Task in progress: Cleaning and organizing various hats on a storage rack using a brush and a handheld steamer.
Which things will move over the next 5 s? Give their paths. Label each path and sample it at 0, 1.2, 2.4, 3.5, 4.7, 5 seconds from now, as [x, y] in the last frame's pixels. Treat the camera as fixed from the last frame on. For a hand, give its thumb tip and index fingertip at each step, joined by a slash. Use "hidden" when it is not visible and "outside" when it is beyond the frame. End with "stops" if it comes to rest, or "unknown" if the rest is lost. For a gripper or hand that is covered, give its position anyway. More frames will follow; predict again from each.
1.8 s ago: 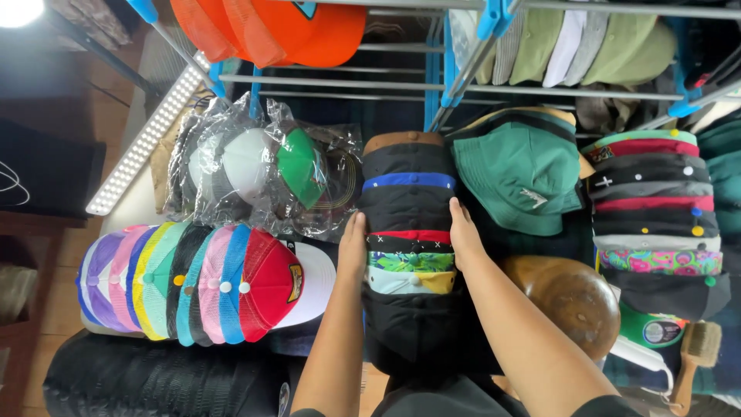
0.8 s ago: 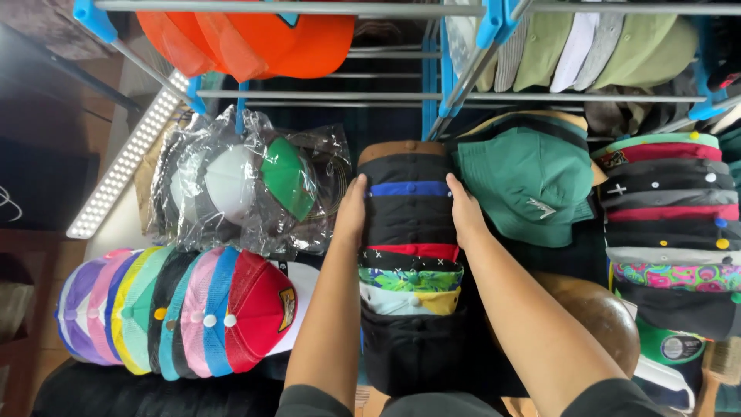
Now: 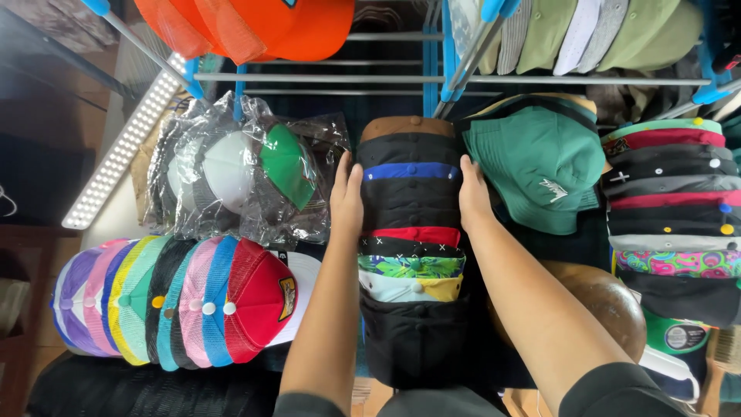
dark green baseball cap: outside outside outside outside [536, 337] [575, 313]
left hand: [357, 165]/[345, 152] [379, 380]/[366, 355] [601, 338]/[612, 333] outside [646, 411]/[647, 385] [539, 283]/[556, 273]
right hand: [463, 155]/[475, 167] [480, 252]/[485, 226] [740, 387]/[708, 368] outside [633, 327]/[608, 306] [697, 371]/[685, 360]

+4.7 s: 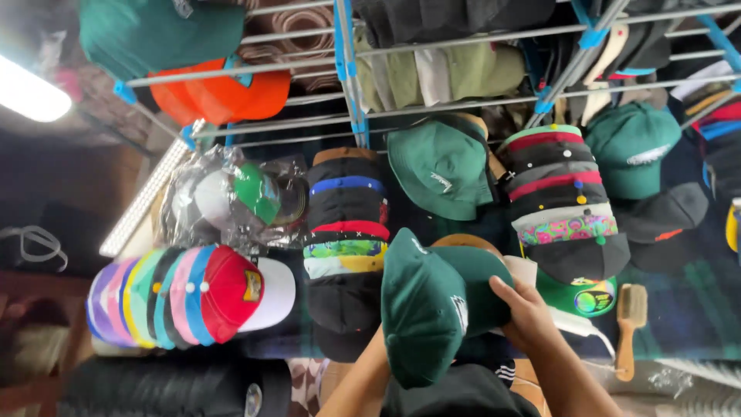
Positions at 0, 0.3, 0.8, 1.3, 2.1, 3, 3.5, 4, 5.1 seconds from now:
dark green baseball cap: [438, 303] [478, 286] [470, 295] [464, 298] [467, 298] [472, 298] [467, 299] [454, 311] [454, 292]
wooden hand brush: [629, 327] [629, 327] [629, 327] [629, 327] [629, 327] [669, 314] [485, 305] [417, 268] [526, 307]
left hand: [447, 308]/[451, 292] [416, 251]/[426, 242] [461, 225]/[469, 233] [466, 221]/[477, 245] [463, 344]/[413, 318] [483, 340]/[417, 321] [460, 348]/[418, 318] [438, 353]/[420, 324] [422, 352]/[419, 320]
right hand: [495, 280]/[482, 269] [554, 312]/[554, 309] [489, 366]/[486, 367] [461, 370]/[464, 387] [566, 330]/[546, 303] [662, 331]/[684, 321] [526, 323]/[515, 308] [430, 270]/[441, 263] [539, 331]/[530, 333]

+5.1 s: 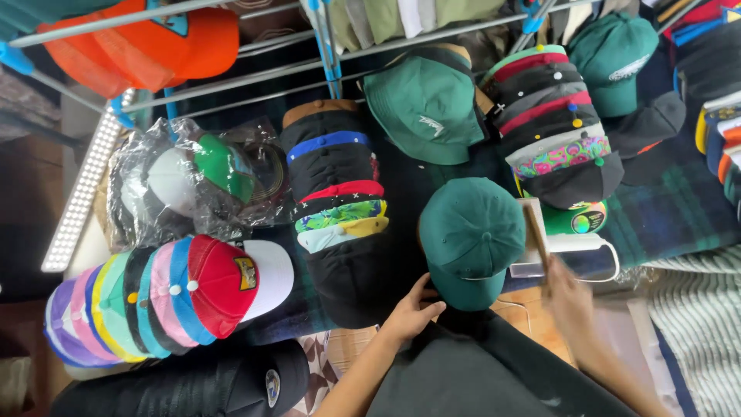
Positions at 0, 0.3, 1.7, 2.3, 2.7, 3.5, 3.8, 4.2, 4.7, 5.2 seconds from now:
dark green baseball cap: [471, 240] [470, 239] [462, 243] [490, 254] [491, 253] [497, 251] [497, 251] [491, 252] [512, 248] [506, 250]
wooden hand brush: [537, 240] [533, 243] [543, 218] [523, 205] [507, 322] [439, 291] [466, 308] [508, 325] [505, 284] [484, 318]
left hand: [443, 304]/[430, 273] [454, 292]/[435, 268] [418, 267]/[399, 258] [493, 208]/[492, 186] [499, 206]/[495, 184] [495, 208]/[495, 184] [494, 207]/[493, 184] [494, 206]/[491, 183] [496, 199]/[501, 188] [497, 206]/[502, 188]
right hand: [554, 261]/[542, 264] [538, 269]/[534, 261] [545, 246]/[531, 223] [520, 233]/[522, 214] [497, 352]/[509, 328] [440, 311]/[423, 298] [480, 336]/[461, 329] [494, 360]/[488, 347] [494, 322]/[499, 292] [472, 356]/[483, 327]

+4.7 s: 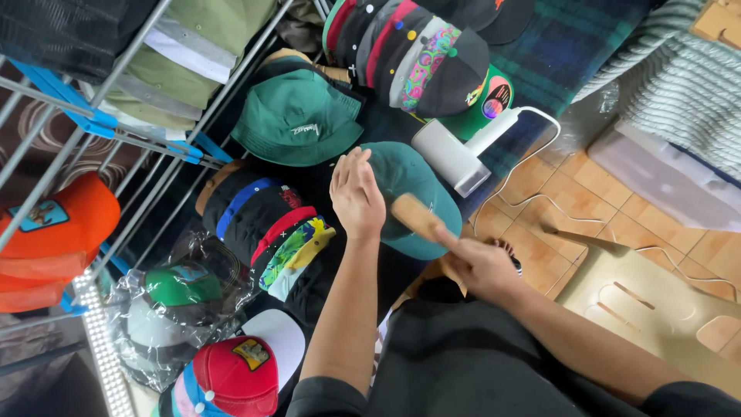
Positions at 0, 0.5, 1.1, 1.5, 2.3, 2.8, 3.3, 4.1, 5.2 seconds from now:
dark green baseball cap: [411, 191] [405, 197] [409, 198] [400, 195] [395, 176] [403, 191] [397, 198] [393, 197] [397, 203]
wooden hand brush: [426, 225] [452, 255] [425, 251] [439, 216] [366, 258] [371, 133] [449, 186] [449, 243] [533, 158]
left hand: [362, 165]/[367, 150] [362, 173]/[365, 150] [365, 167]/[365, 153] [357, 167]/[355, 150] [416, 256]/[405, 249] [415, 264]/[408, 254] [417, 256]/[415, 250] [371, 259]/[408, 245] [364, 246]/[389, 237]
right hand: [455, 256]/[435, 230] [470, 290]/[461, 261] [457, 260]/[435, 253] [463, 251]/[457, 227] [397, 253]/[396, 257] [406, 138]/[390, 126] [459, 219]/[457, 192] [480, 255]/[463, 246] [547, 175]/[535, 198]

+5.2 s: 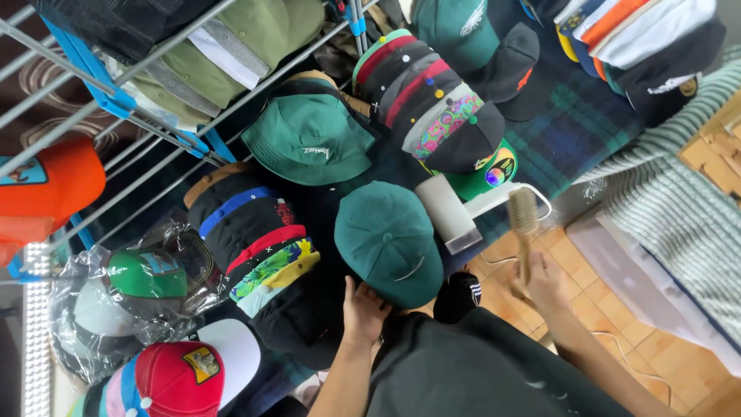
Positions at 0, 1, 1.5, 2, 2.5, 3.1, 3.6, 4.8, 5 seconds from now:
dark green baseball cap: [388, 241] [387, 243] [391, 240] [397, 237] [401, 256] [399, 218] [395, 228] [380, 233] [381, 235]
wooden hand brush: [523, 232] [548, 145] stops
white handheld steamer: [454, 212] [448, 216] [488, 193] [420, 197] [342, 234] [384, 303] [439, 319] [473, 285] [474, 259]
left hand: [347, 276]/[372, 272] [375, 276]/[383, 284] [384, 289]/[388, 292] [390, 309]/[393, 296] [378, 314]/[387, 298] [357, 303]/[378, 293] [365, 306]/[387, 290] [399, 302]/[413, 289] [398, 301]/[406, 294]
right hand: [532, 251]/[518, 269] [470, 231]/[458, 211] [495, 211]/[490, 188] [441, 217]/[428, 168] [380, 247]/[383, 214] [436, 303]/[429, 280] [469, 320]/[453, 303] [497, 287]/[481, 272] [500, 268]/[484, 253]

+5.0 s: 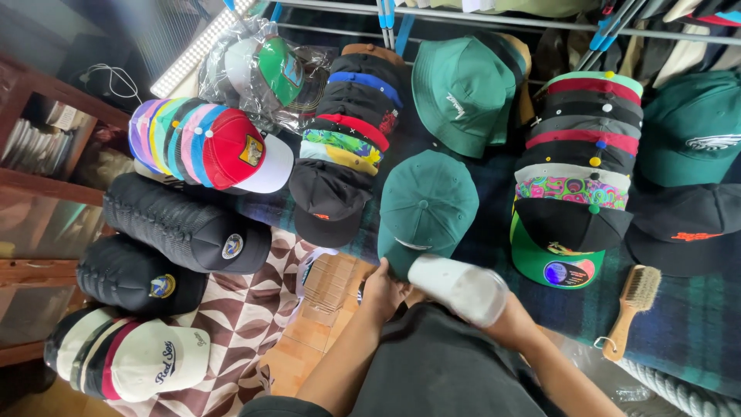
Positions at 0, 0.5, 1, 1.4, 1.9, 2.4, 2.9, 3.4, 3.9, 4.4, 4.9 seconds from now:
dark green baseball cap: [426, 208] [425, 209] [430, 210] [434, 212] [436, 218] [423, 225] [415, 232] [427, 222] [424, 231] [429, 216] [423, 216]
white handheld steamer: [459, 290] [513, 261] [553, 214] [522, 159] [450, 121] [391, 152] [374, 179] [436, 171] [412, 164] [469, 167] [485, 160]
left hand: [384, 257]/[395, 262] [387, 252]/[393, 263] [379, 246]/[379, 256] [371, 234]/[380, 239] [370, 226]/[382, 233] [360, 218]/[377, 228] [360, 216]/[378, 229] [363, 213]/[383, 225] [366, 221]/[384, 227] [376, 234]/[391, 240] [375, 231]/[385, 243]
right hand: [468, 320]/[473, 300] [499, 287]/[499, 294] [532, 233]/[527, 250] [502, 184]/[502, 193] [435, 153]/[450, 164] [380, 181]/[409, 180] [359, 210]/[376, 221] [419, 202]/[428, 212] [405, 198]/[428, 163] [454, 205]/[465, 203] [466, 185]/[470, 198]

